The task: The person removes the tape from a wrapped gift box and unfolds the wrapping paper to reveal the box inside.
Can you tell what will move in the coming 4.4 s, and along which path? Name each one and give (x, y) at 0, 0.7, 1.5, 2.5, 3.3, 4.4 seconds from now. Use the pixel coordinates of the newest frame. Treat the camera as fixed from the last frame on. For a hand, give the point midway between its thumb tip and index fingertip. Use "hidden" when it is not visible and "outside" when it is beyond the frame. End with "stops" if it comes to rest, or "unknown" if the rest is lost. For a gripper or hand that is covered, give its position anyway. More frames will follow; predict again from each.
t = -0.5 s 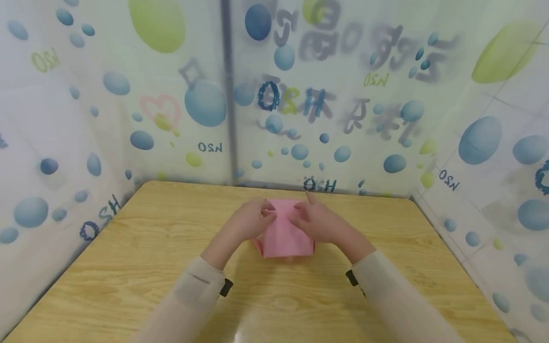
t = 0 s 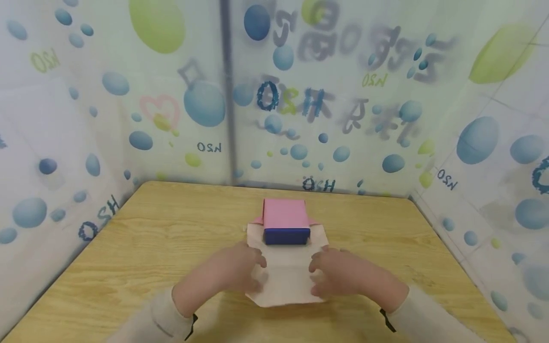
left hand: (259, 279) (252, 292) (260, 232) (272, 229) (269, 214) (261, 183)
right hand: (307, 283) (312, 299) (311, 244) (301, 229) (300, 219) (303, 191)

